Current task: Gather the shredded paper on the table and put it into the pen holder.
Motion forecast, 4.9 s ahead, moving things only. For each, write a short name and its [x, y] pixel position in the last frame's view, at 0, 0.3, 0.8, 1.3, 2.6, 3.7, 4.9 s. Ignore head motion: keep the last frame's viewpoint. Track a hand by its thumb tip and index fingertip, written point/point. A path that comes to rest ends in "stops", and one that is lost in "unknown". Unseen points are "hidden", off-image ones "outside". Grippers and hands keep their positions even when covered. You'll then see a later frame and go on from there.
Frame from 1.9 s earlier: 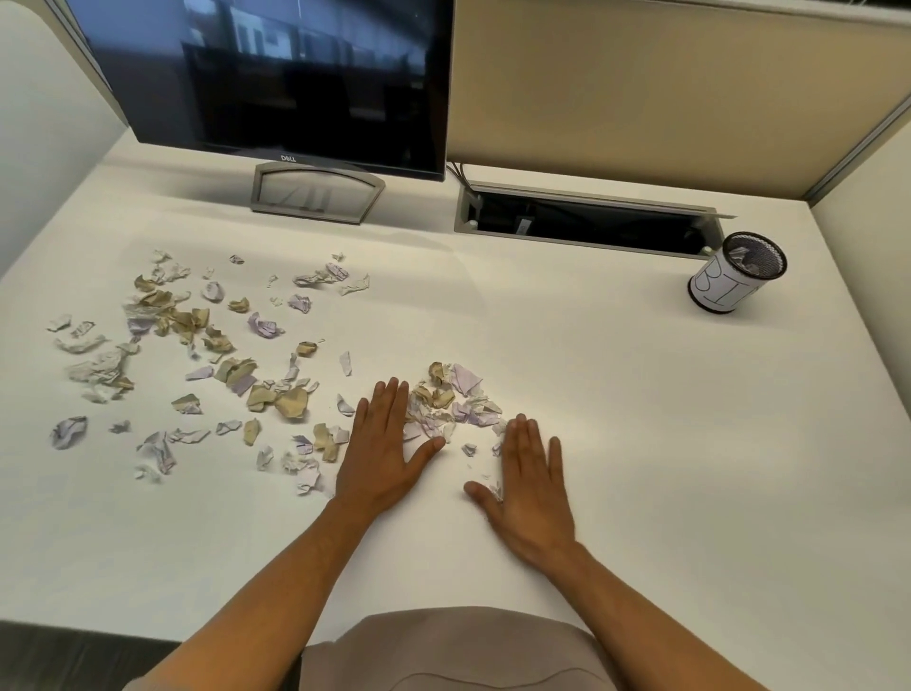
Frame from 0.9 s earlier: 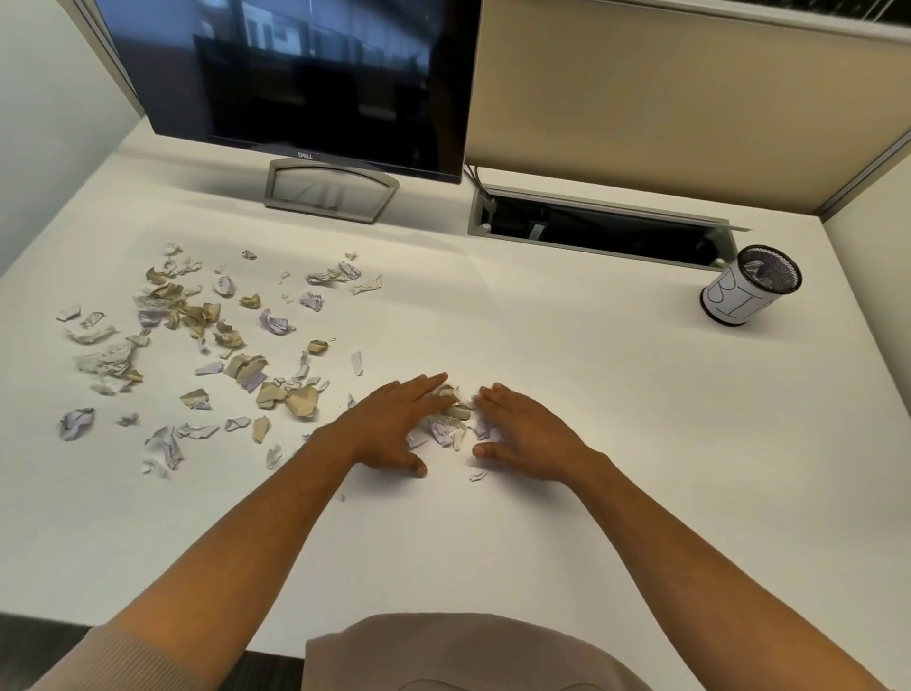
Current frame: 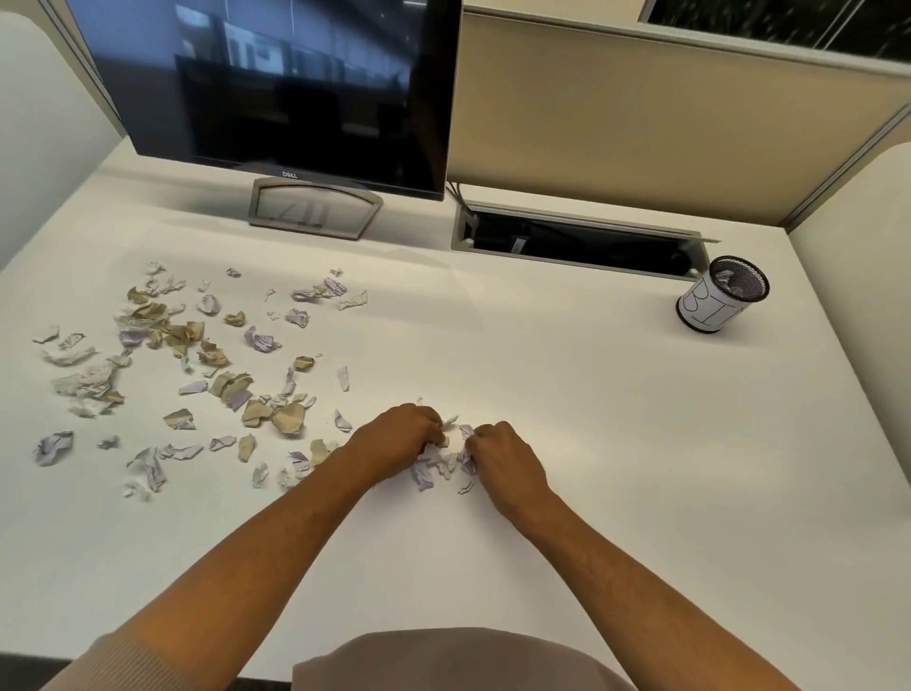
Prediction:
bunch of shredded paper: [431, 450] [436, 442] [504, 396] [669, 348] [752, 281] [738, 287] hidden
bunch of shredded paper: [467, 453] [476, 447] [585, 405] [732, 387] [793, 380] [827, 308] [744, 273]
left hand: [422, 442]/[442, 437] [415, 434]/[436, 435] [499, 394]/[508, 394] [665, 344]/[671, 349] [745, 266]/[758, 262] [721, 263]/[721, 262] [719, 267]/[712, 264]
right hand: [475, 445]/[475, 447] [493, 448]/[477, 448] [572, 415]/[569, 407] [711, 392]/[707, 381] [773, 391]/[765, 379] [790, 319]/[796, 307] [738, 287]/[732, 283]

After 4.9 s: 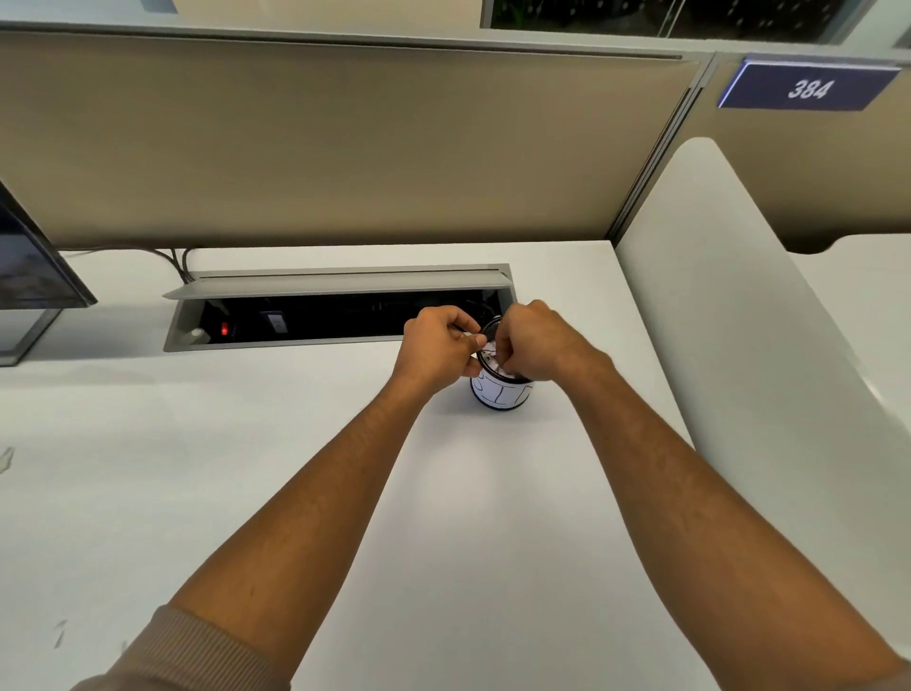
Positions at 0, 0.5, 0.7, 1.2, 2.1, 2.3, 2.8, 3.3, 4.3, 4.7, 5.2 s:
left hand: [481, 338]/[475, 333] [480, 332]/[477, 334] [463, 316]/[457, 341] [325, 456]/[339, 466] outside outside outside outside outside outside outside
right hand: [508, 361]/[501, 356] [500, 356]/[501, 348] [521, 340]/[509, 326] [455, 428]/[447, 409] outside/[181, 645] outside/[157, 662] outside/[34, 648] outside outside/[34, 676] outside outside

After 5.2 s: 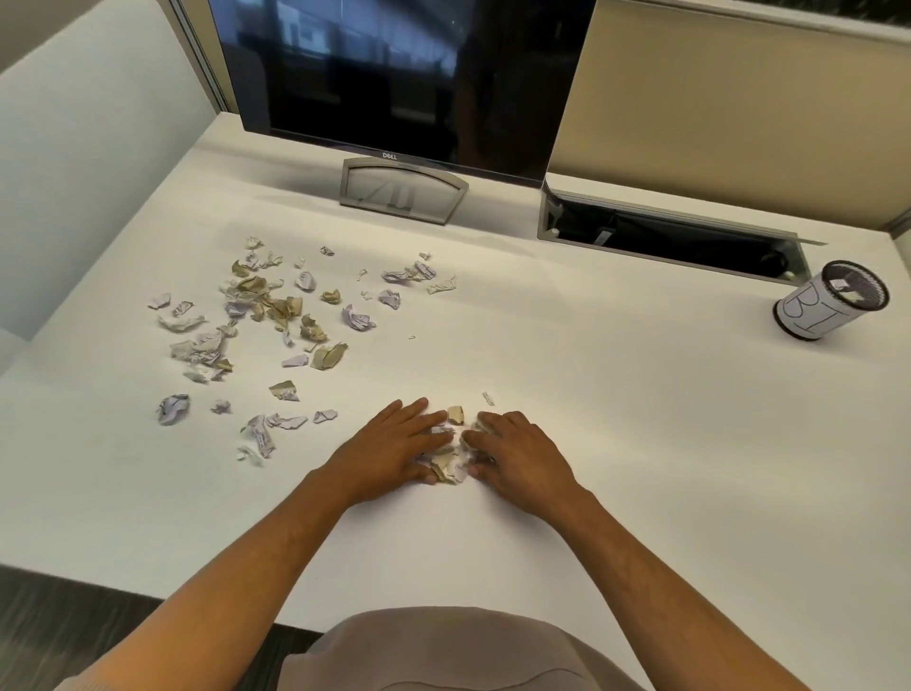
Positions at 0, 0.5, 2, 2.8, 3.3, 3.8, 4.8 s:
bunch of shredded paper: [444, 453] [438, 451] [502, 394] [836, 324] [892, 286] hidden hidden
bunch of shredded paper: [471, 445] [480, 447] [607, 416] [880, 403] outside outside [881, 271]
left hand: [438, 467]/[450, 427] [452, 494]/[438, 402] [492, 407]/[500, 412] [817, 334]/[816, 335] [870, 283]/[869, 281] [848, 287]/[841, 286] [833, 266]/[841, 262]
right hand: [469, 464]/[465, 436] [467, 468]/[492, 416] [595, 419]/[589, 414] [865, 396]/[854, 387] [908, 380]/[901, 373] outside/[893, 363] [868, 280]/[865, 281]

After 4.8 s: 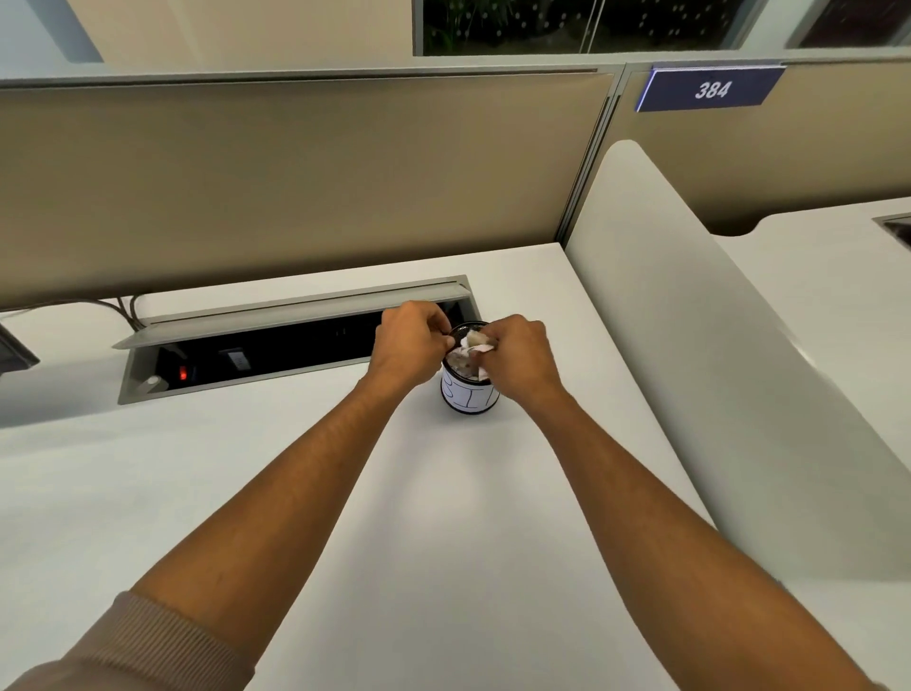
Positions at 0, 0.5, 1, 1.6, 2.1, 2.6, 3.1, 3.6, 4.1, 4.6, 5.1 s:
bunch of shredded paper: [473, 346] [462, 359] [457, 360] [466, 364] [466, 364] [466, 364] hidden hidden hidden hidden hidden
left hand: [450, 338]/[452, 333] [446, 337]/[445, 332] [444, 338]/[445, 332] [433, 323]/[438, 330] [301, 456]/[314, 460] outside/[58, 684] outside outside outside outside outside
right hand: [479, 350]/[475, 353] [467, 356]/[456, 347] [457, 358]/[458, 353] [468, 350]/[456, 346] [474, 409]/[451, 387] [226, 618]/[226, 578] outside outside outside outside outside

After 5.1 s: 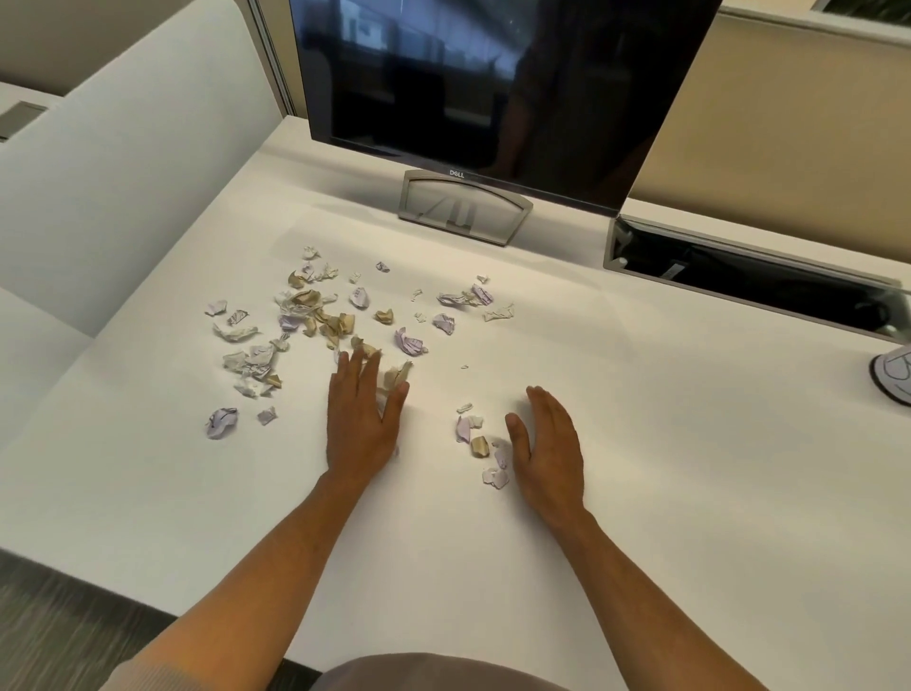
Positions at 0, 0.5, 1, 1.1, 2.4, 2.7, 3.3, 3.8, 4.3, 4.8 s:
bunch of shredded paper: [390, 385] [395, 357] [410, 362] [414, 368] [410, 421] [421, 422] [420, 442] [427, 433] [505, 417] [696, 415]
bunch of shredded paper: [468, 302] [465, 302] [438, 335] [436, 356] [453, 418] [457, 418] [443, 445] [459, 431] [583, 415] [797, 434]
left hand: [400, 382]/[374, 353] [411, 355]/[387, 324] [423, 360]/[414, 329] [424, 367]/[419, 339] [413, 480]/[405, 380] [425, 476]/[426, 387] [406, 439]/[421, 439] [402, 441]/[416, 446] [501, 421]/[514, 423] [713, 423]/[718, 429]
right hand: [513, 415]/[530, 390] [475, 308]/[497, 282] [444, 337]/[436, 314] [448, 353]/[437, 330] [465, 471]/[472, 402] [453, 455]/[466, 388] [459, 450]/[455, 443] [480, 440]/[466, 437] [591, 434]/[588, 434] [815, 457]/[807, 461]

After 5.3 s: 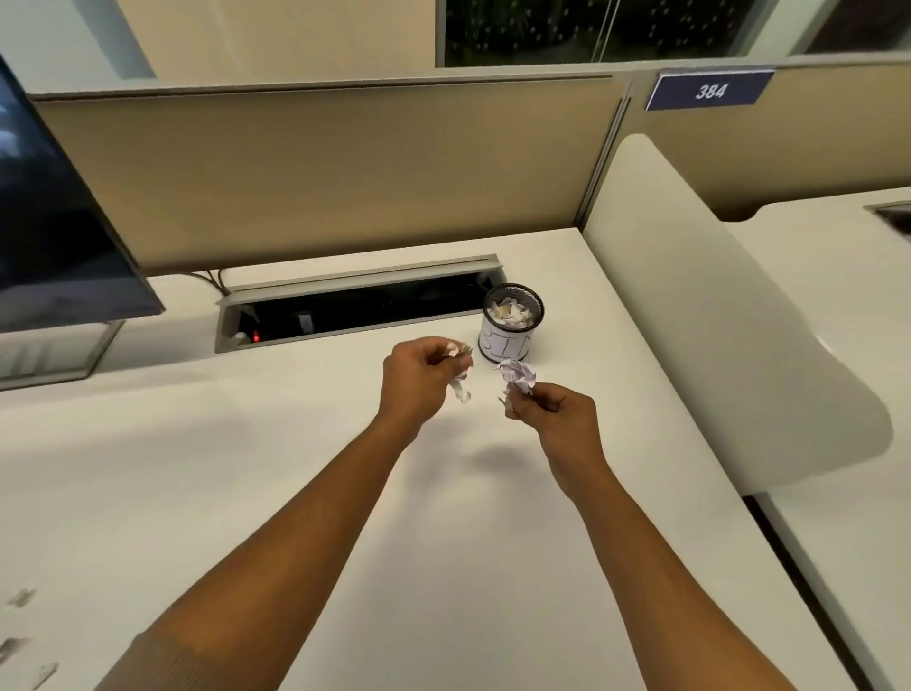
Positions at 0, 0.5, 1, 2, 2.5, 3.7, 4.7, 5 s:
bunch of shredded paper: [460, 365] [524, 306] [523, 311] hidden hidden hidden hidden hidden
bunch of shredded paper: [517, 379] [566, 348] [568, 322] [502, 311] stops
left hand: [465, 362]/[467, 360] [510, 302]/[523, 299] [513, 299]/[528, 297] [481, 300]/[487, 296] [484, 303]/[488, 297] [464, 297]/[474, 297] [216, 543]/[217, 511] [99, 648]/[113, 615]
right hand: [511, 395]/[508, 393] [558, 364]/[556, 359] [561, 338]/[560, 331] [506, 307]/[507, 304] [502, 309]/[506, 306] [529, 305]/[516, 295] [330, 491]/[340, 452] [221, 554]/[237, 504]

